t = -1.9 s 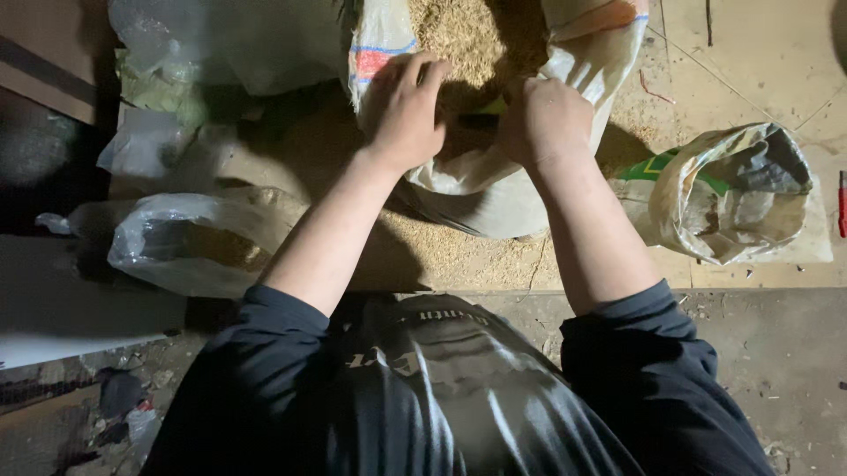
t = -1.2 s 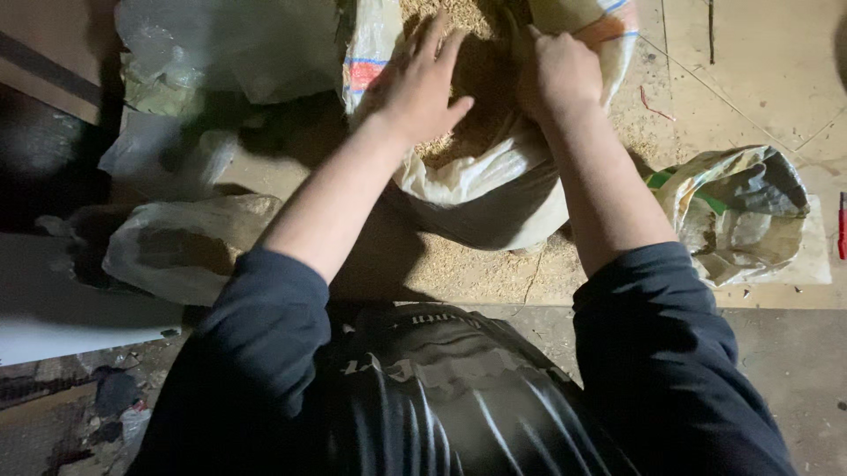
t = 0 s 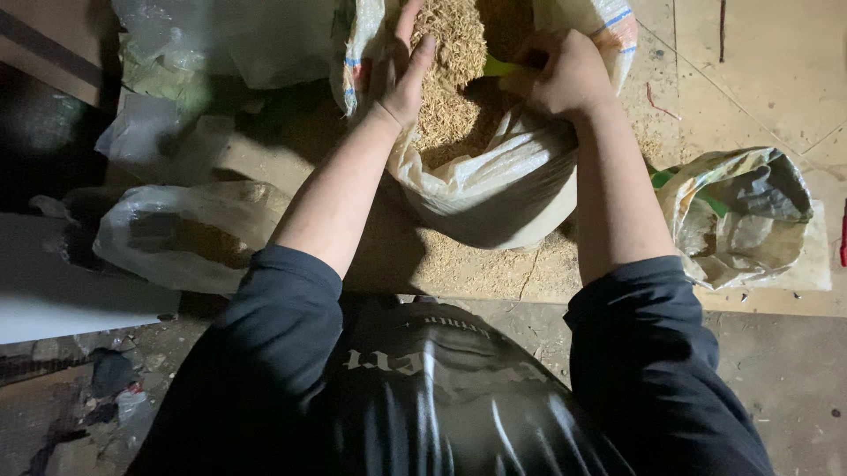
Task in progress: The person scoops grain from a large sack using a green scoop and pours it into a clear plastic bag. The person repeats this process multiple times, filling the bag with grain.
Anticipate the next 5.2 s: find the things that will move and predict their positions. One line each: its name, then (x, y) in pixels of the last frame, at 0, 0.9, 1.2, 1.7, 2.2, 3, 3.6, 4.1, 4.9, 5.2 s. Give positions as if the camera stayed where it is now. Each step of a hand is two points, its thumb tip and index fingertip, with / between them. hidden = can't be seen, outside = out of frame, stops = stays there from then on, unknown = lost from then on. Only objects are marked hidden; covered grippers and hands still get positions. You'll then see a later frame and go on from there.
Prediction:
green plastic scoop: (487, 63) (495, 42) (502, 50) (486, 85) (310, 163) (240, 268) (266, 253) (408, 98) (465, 73) (478, 39)
left hand: (426, 42)/outside (399, 24)/outside (358, 40)/outside (266, 76)/(286, 21) (180, 139)/(213, 85) (97, 294)/(122, 232) (125, 279)/(157, 210) (251, 176)/(292, 121) (477, 4)/outside (432, 11)/outside
right hand: (510, 84)/(521, 58) (523, 59)/(536, 48) (526, 64)/(537, 55) (504, 106)/(512, 92) (337, 178)/(343, 173) (258, 280)/(271, 270) (303, 286)/(309, 273) (453, 131)/(452, 124) (500, 63)/(508, 64) (536, 28)/(534, 36)

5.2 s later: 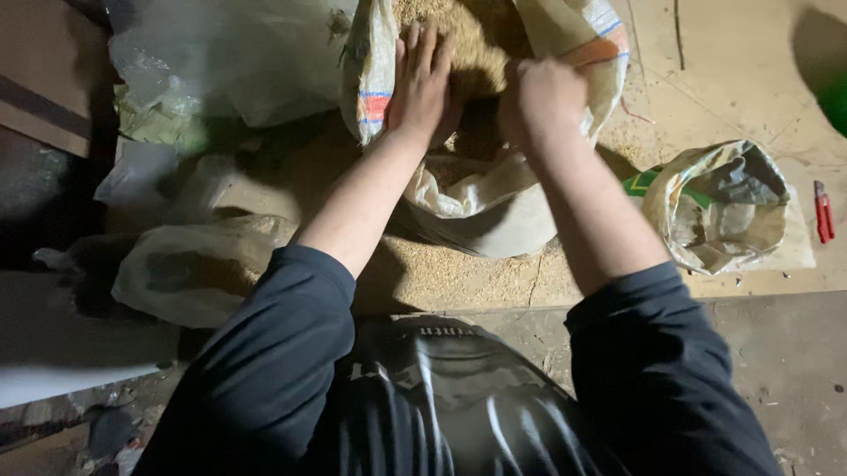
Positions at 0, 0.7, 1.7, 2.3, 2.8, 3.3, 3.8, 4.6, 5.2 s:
green plastic scoop: (479, 93) (492, 20) (490, 38) (496, 44) (498, 65) (418, 121) (319, 226) (270, 218) (394, 179)
left hand: (426, 72)/(446, 31) (446, 85)/(415, 31) (435, 93)/(414, 19) (442, 91)/(417, 20) (418, 85)/(397, 22) (325, 157)/(307, 90) (217, 271)/(189, 213) (158, 301)/(139, 250) (215, 270)/(206, 208)
right hand: (529, 74)/(528, 80) (522, 45)/(532, 43) (526, 48)/(533, 22) (520, 56)/(532, 33) (535, 65)/(535, 54) (447, 119)/(449, 99) (359, 217)/(356, 201) (294, 208)/(316, 213) (425, 214)/(429, 203)

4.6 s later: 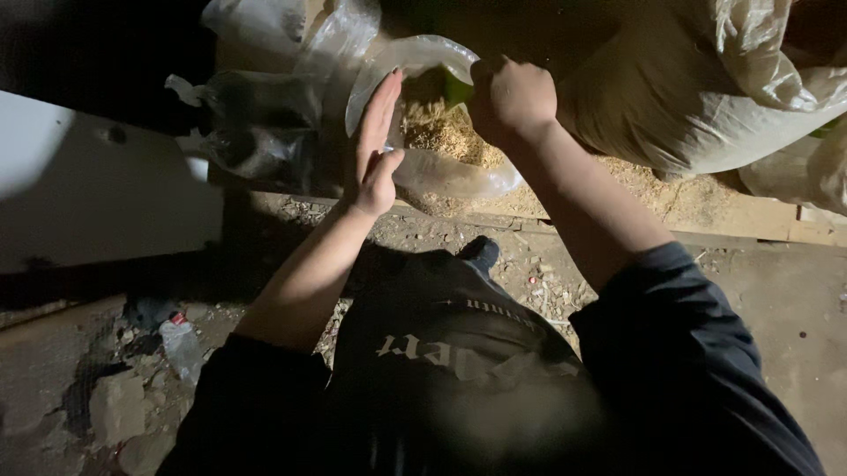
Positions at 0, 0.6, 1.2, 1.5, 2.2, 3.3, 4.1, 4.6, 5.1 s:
green plastic scoop: (453, 87) (735, 92) outside outside outside outside outside outside outside
left hand: (398, 146)/(389, 76) (503, 133)/(516, 50) (763, 19)/outside outside outside outside outside outside outside
right hand: (489, 86)/(507, 99) (758, 146)/(768, 135) outside outside outside outside outside outside outside

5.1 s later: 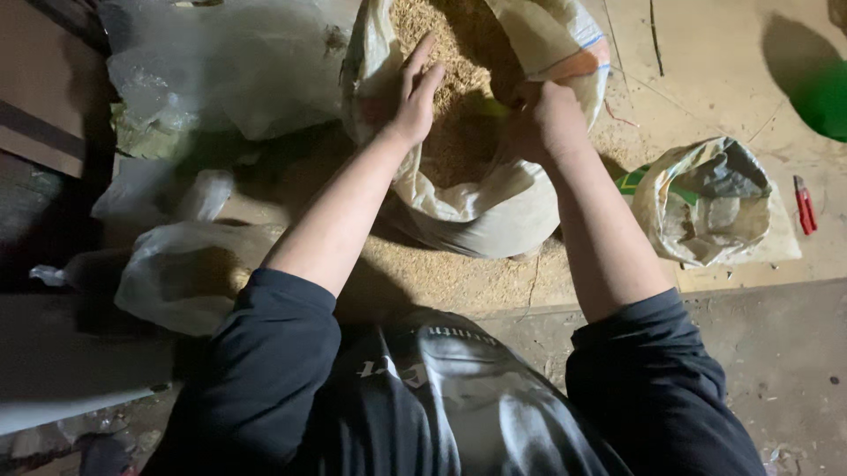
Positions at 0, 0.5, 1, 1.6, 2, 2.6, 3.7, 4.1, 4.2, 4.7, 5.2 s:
green plastic scoop: (492, 106) (484, 109) (424, 151) (275, 259) (280, 263) (453, 113) (462, 96) (471, 90) (474, 87) (487, 78) (482, 63)
left hand: (436, 66)/(432, 34) (375, 91)/(385, 44) (282, 170)/(296, 127) (156, 280)/(176, 239) (161, 280)/(183, 244) (273, 204)/(295, 169) (449, 50)/(449, 7) (424, 73)/(431, 35) (438, 103)/(431, 52) (431, 59)/(426, 22) (421, 53)/(410, 6)
right hand: (507, 115)/(510, 101) (497, 121)/(512, 110) (444, 165)/(459, 162) (293, 265)/(306, 256) (317, 277)/(311, 276) (483, 146)/(481, 139) (491, 87)/(500, 96) (534, 34)/(548, 41) (524, 42)/(545, 55) (487, 87)/(504, 70) (474, 71)/(486, 45)

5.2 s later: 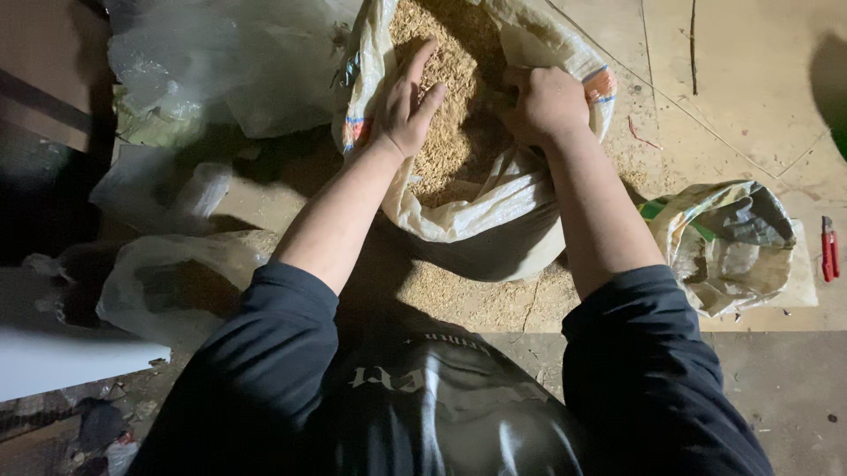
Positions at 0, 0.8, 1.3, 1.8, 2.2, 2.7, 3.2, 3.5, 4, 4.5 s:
green plastic scoop: (500, 98) (510, 79) (482, 99) (360, 170) (280, 243) (295, 251) (431, 159) (421, 116) (456, 117) (465, 91)
left hand: (439, 86)/(431, 36) (435, 66)/(446, 17) (358, 99)/(383, 55) (221, 203)/(255, 157) (166, 268)/(197, 220) (171, 271)/(207, 228) (256, 211)/(291, 169) (310, 164)/(340, 125) (386, 70)/(385, 26) (440, 73)/(422, 31)
right hand: (491, 106)/(506, 80) (526, 90)/(534, 90) (485, 108)/(508, 97) (372, 177)/(392, 169) (282, 247)/(308, 235) (317, 253)/(336, 274) (456, 212)/(461, 193) (465, 139)/(452, 135) (499, 110)/(496, 105) (498, 90)/(500, 97)

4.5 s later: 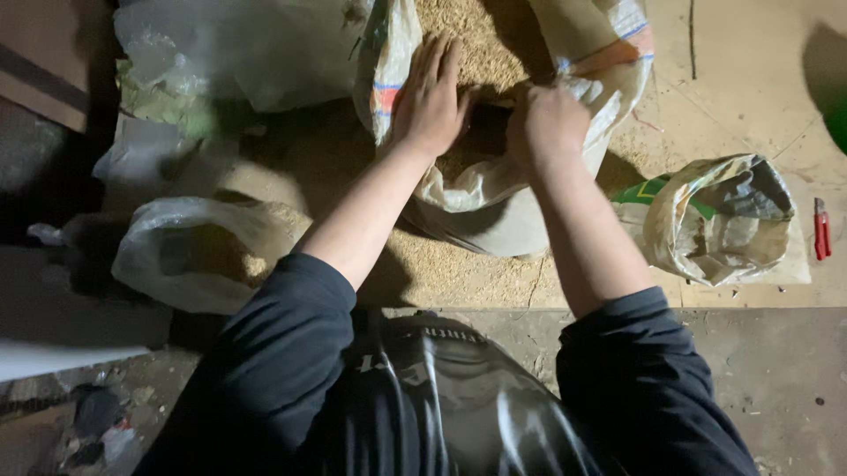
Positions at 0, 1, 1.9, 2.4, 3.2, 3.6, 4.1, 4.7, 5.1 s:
green plastic scoop: (495, 103) hidden (497, 76) (446, 119) (246, 268) (244, 263) (241, 256) (425, 196) (436, 144)
left hand: (469, 84)/(451, 38) (459, 80)/(434, 28) (443, 79)/(428, 32) (314, 124)/(320, 79) (128, 296)/(133, 258) (120, 302)/(117, 269) (126, 279)/(127, 243) (269, 206)/(274, 159) (442, 84)/(447, 41)
right hand: (531, 104)/(532, 111) (512, 69)/(529, 57) (514, 79)/(526, 67) (467, 127)/(477, 119) (259, 271)/(276, 268) (254, 230)/(280, 235) (263, 267)/(277, 261) (451, 235)/(456, 222) (476, 143)/(486, 156)

